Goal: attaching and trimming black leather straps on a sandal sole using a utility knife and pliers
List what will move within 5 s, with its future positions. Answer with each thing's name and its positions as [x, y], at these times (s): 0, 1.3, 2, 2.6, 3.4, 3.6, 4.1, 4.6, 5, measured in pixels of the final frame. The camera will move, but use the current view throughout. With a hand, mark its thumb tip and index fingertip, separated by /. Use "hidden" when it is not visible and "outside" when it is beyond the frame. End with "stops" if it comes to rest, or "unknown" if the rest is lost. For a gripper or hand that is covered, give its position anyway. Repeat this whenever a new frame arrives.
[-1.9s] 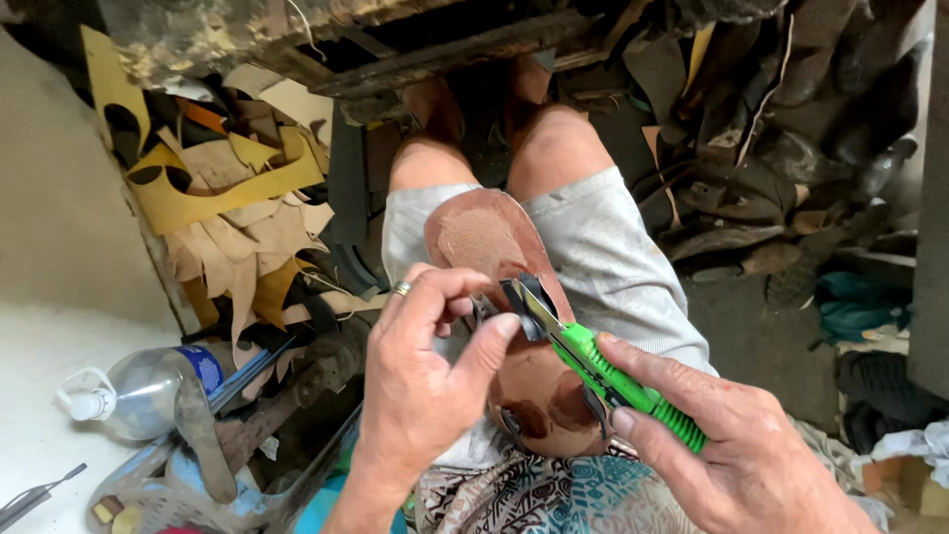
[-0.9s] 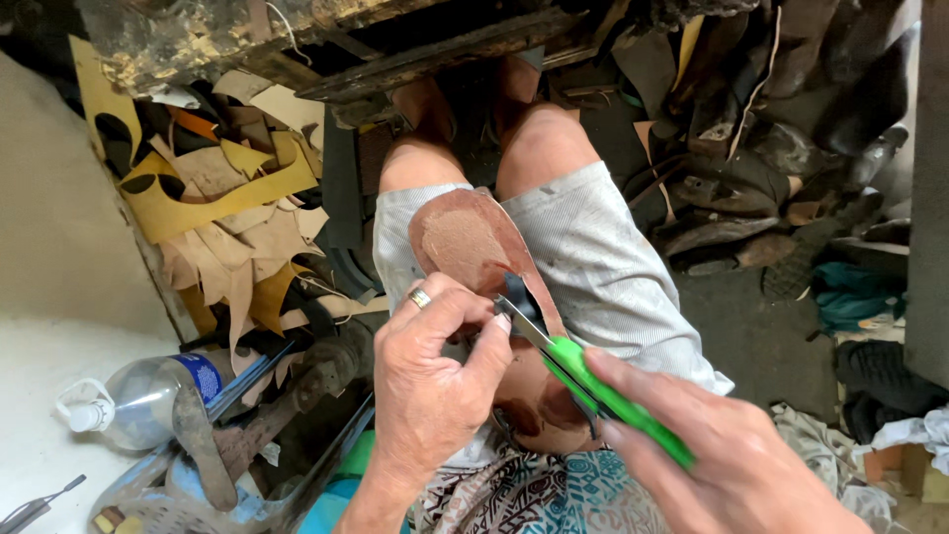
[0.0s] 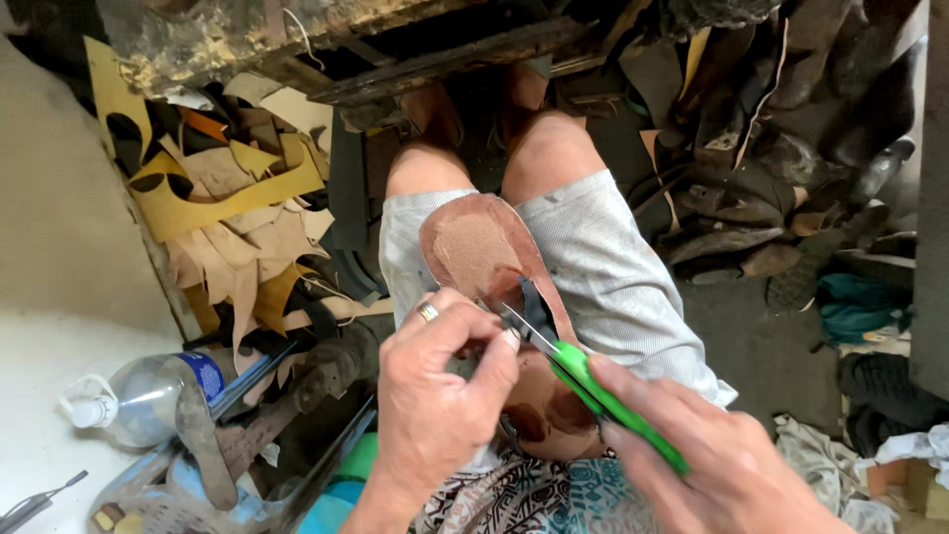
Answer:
brown sandal with black straps: [512, 322] [525, 318] [527, 323] [520, 305] [538, 298] [526, 284] [399, 305] [423, 292] [448, 290]
green utility knife: [596, 390] [654, 293] [669, 186] outside outside outside outside hidden hidden
dark metal lasting pliers: hidden hidden hidden outside outside outside outside outside [746, 316]
left hand: [509, 332]/[498, 354] [493, 331]/[505, 314] [473, 321]/[438, 279] [558, 324]/[458, 276] [514, 312]/[503, 319] [481, 305]/[484, 319] [407, 303]/[403, 315] [474, 335]/[421, 282] [483, 310]/[439, 262]
right hand: [616, 441]/[593, 354] [656, 309]/[678, 243] [689, 229]/[714, 153] outside outside outside outside [752, 64]/[696, 102] [724, 420]/[698, 332]

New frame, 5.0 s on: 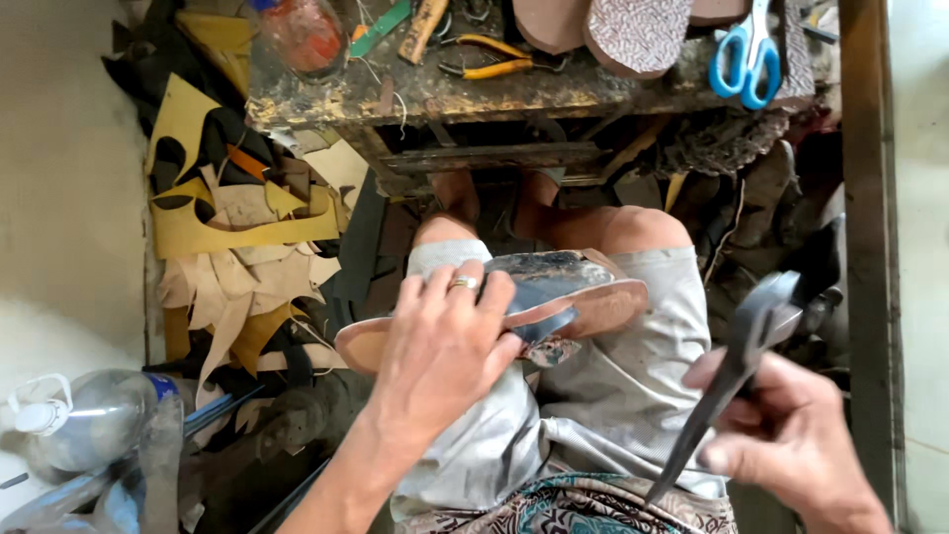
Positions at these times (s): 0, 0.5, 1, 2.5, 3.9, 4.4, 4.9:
brown sandal with black straps: [501, 316] [528, 328] [527, 328] [530, 330] stops
dark metal lasting pliers: [734, 371] [645, 404] [653, 402] [613, 393] [597, 425] [594, 418] [691, 381]
left hand: [521, 342]/[500, 291] [536, 329]/[520, 296] [531, 344]/[516, 312] [523, 335]/[524, 319] [545, 336]/[521, 324] [548, 351]/[527, 311] [541, 352]/[531, 306]
right hand: [719, 450]/[695, 384] [650, 472]/[619, 433] [634, 451]/[672, 422] [616, 445]/[656, 480] [591, 463]/[613, 501] [585, 450]/[607, 488] [680, 428]/[688, 450]

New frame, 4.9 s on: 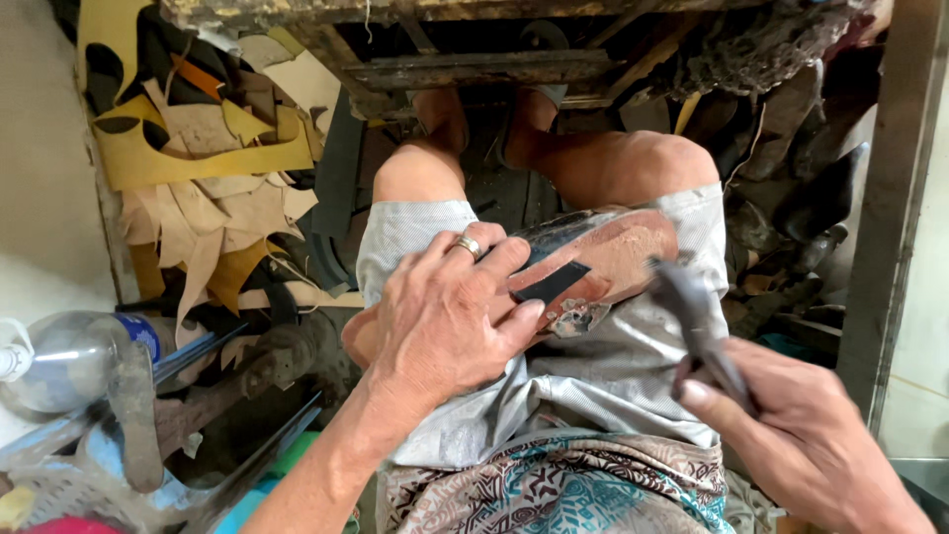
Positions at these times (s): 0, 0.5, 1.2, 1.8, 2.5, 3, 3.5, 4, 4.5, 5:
brown sandal with black straps: [519, 286] [514, 286] [516, 281] [514, 276] [524, 276] [507, 288] [644, 238] [596, 267] [598, 256] [593, 254]
dark metal lasting pliers: [700, 338] [659, 329] [665, 325] [639, 313] [554, 319] [724, 334] [749, 341] [650, 343] [609, 336] [602, 334]
left hand: [530, 306]/[520, 252] [522, 304]/[517, 252] [519, 306]/[513, 255] [528, 320]/[505, 249] [527, 320]/[516, 249] [617, 263]/[603, 179] [557, 284]/[520, 205] [538, 288]/[549, 236] [539, 269]/[558, 242] [556, 265]/[553, 230]
right hand: [684, 391]/[688, 411] [628, 365]/[635, 383] [603, 374]/[607, 391] [587, 355]/[589, 373] [553, 359]/[554, 373] [690, 363]/[674, 392] [701, 394]/[671, 407] [630, 397]/[611, 414] [592, 385]/[620, 421] [575, 364]/[590, 402]

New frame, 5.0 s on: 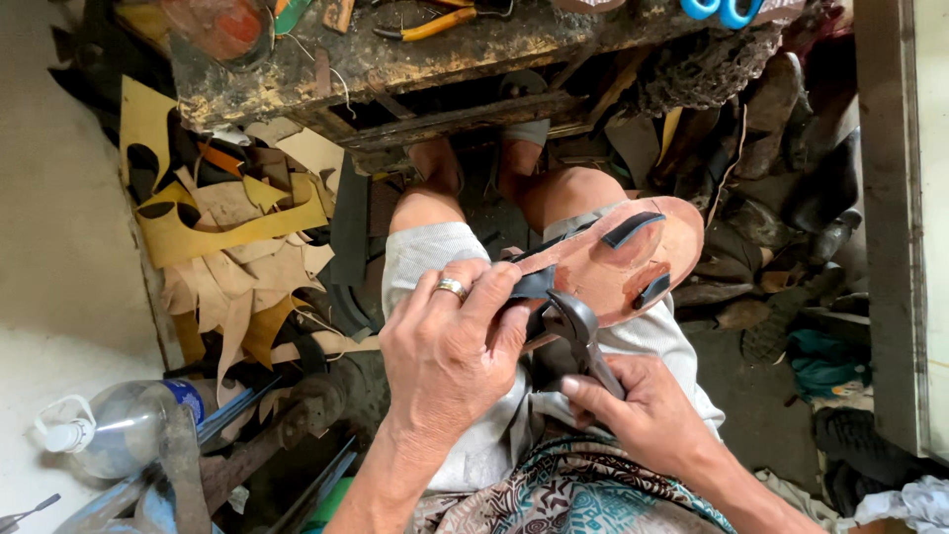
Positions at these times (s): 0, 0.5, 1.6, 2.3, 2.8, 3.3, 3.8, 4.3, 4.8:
brown sandal with black straps: [552, 285] [549, 245] [566, 287] [562, 285] [562, 286] [560, 291] [562, 293] [556, 289] [551, 290]
dark metal lasting pliers: [589, 353] [586, 336] [589, 377] [584, 372] [602, 359] [606, 356] [780, 337] [603, 324] [609, 366]
left hand: [521, 298]/[513, 268] [491, 283]/[506, 254] [522, 329]/[528, 290] [500, 309]/[536, 302] [512, 311]/[555, 284] [518, 310]/[548, 282] [510, 315]/[540, 294] [516, 297]/[523, 277] [487, 308]/[496, 269]
right hand: [566, 385]/[586, 419] [565, 358]/[572, 367] [565, 409]/[583, 443] [561, 402]/[579, 439] [597, 405]/[591, 447] [599, 405]/[585, 434] [676, 389]/[657, 413] [594, 370]/[608, 401] [598, 423]/[594, 449]

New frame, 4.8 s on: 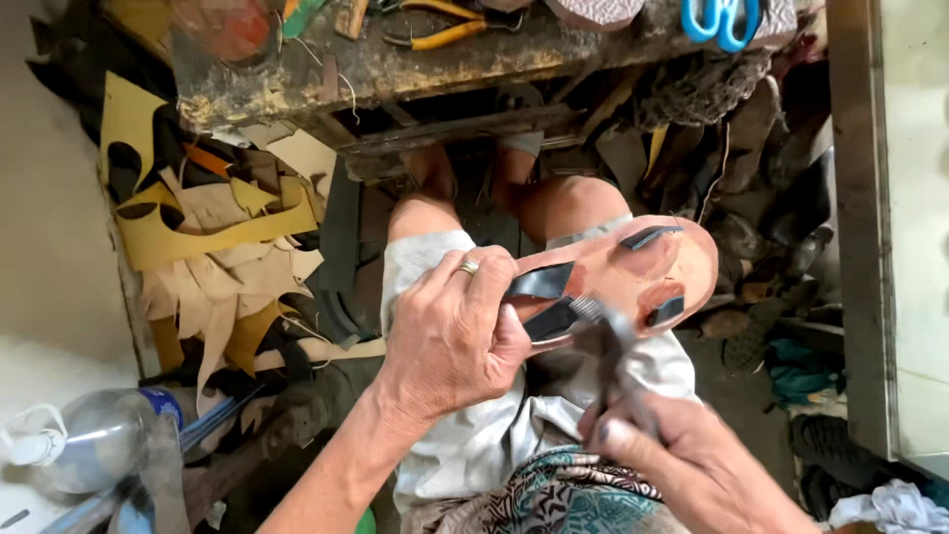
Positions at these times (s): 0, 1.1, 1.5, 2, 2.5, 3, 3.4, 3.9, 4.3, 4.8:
brown sandal with black straps: [564, 292] [559, 275] [555, 263] [561, 292] [562, 290] [564, 295] [558, 290] [564, 295] [570, 293] [573, 300]
dark metal lasting pliers: [614, 368] [561, 353] [563, 353] [565, 381] [571, 377] [625, 350] [577, 335] [630, 330] [545, 342] [708, 346]
left hand: [500, 309]/[509, 271] [491, 256]/[494, 257] [492, 252]/[494, 251] [501, 292]/[504, 282] [529, 296]/[501, 286] [519, 297]/[499, 272] [504, 315]/[494, 275] [500, 311]/[495, 281] [485, 322]/[495, 277] [540, 331]/[533, 260]
right hand: [604, 423]/[598, 449] [540, 384]/[555, 423] [544, 381]/[557, 412] [555, 418]/[583, 457] [559, 415]/[585, 462] [603, 394]/[627, 403] [585, 383]/[600, 397] [587, 377]/[600, 399] [541, 383]/[566, 414] [693, 401]/[690, 427]

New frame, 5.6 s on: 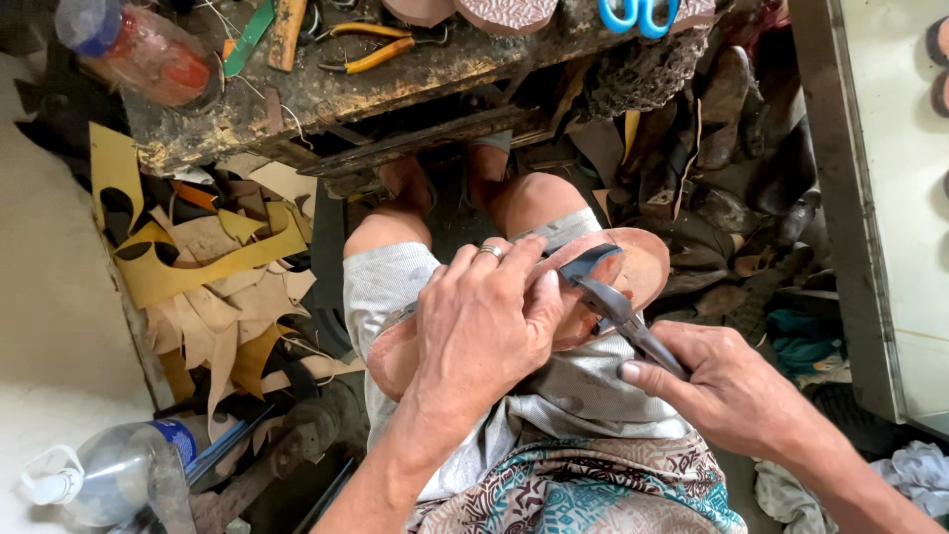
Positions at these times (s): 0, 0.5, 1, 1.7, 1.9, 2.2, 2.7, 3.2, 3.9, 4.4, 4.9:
brown sandal with black straps: [519, 309] [520, 286] [520, 288] [528, 324] [531, 327] [531, 327] [526, 328] [527, 328] [526, 298] stops
dark metal lasting pliers: [630, 326] [622, 316] [617, 321] [639, 384] [638, 392] [632, 389] [676, 361] [674, 355] [653, 322] [642, 321] [634, 327]
left hand: [546, 281]/[540, 248] [541, 262]/[539, 238] [538, 267]/[542, 239] [593, 331]/[569, 277] [597, 339]/[569, 288] [597, 333]/[567, 282] [579, 321]/[562, 271] [579, 318]/[561, 271] [575, 284]/[552, 247] [570, 273]/[552, 237] [607, 242]/[578, 262]
right hand: [625, 368]/[663, 388] [621, 341]/[636, 356] [625, 344]/[645, 349] [645, 405]/[669, 403] [651, 416]/[672, 411] [634, 419]/[663, 418] [674, 401]/[695, 423] [669, 387]/[697, 402] [651, 334]/[655, 347] [663, 339]/[672, 341] [650, 342]/[656, 335]

